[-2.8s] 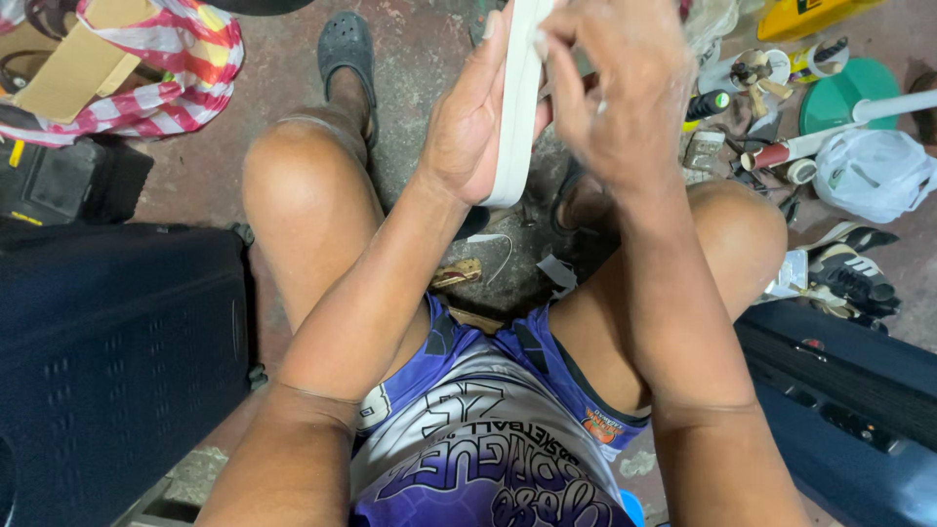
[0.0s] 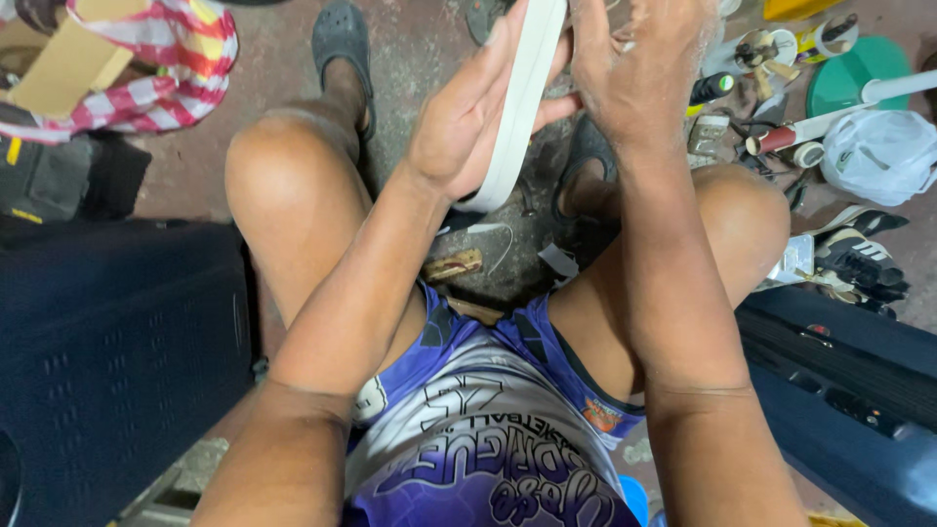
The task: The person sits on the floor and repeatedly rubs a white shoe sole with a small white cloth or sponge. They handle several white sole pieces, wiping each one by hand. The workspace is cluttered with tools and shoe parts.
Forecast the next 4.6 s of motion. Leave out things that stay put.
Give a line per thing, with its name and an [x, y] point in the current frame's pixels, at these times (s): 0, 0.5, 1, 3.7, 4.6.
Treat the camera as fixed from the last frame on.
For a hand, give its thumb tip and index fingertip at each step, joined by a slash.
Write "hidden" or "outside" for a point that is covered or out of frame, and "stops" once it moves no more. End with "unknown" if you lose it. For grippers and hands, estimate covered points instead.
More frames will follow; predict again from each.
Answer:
white shoe sole: [523, 91] [519, 90] [507, 91] [501, 102] [495, 59]
small white cloth: [622, 41] [574, 30] [517, 17] [502, 60] [506, 113]
left hand: [487, 29]/outside [505, 43]/outside [464, 20]/[538, 9] [464, 12]/[544, 11] outside
right hand: [587, 5]/[604, 2] outside [540, 20]/[536, 10] [515, 67]/[511, 61] [505, 112]/[508, 106]

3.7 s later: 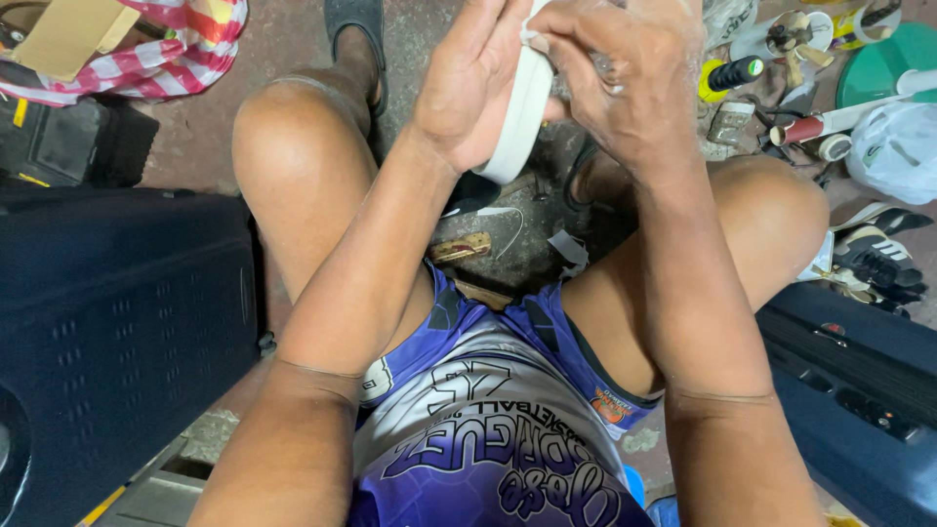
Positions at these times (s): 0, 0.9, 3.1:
white shoe sole: [527, 81] [522, 35] [507, 70]
small white cloth: [531, 34] [532, 92] [536, 30]
right hand: [545, 43]/[541, 35] [531, 91]/[535, 84] [550, 18]/[564, 9]

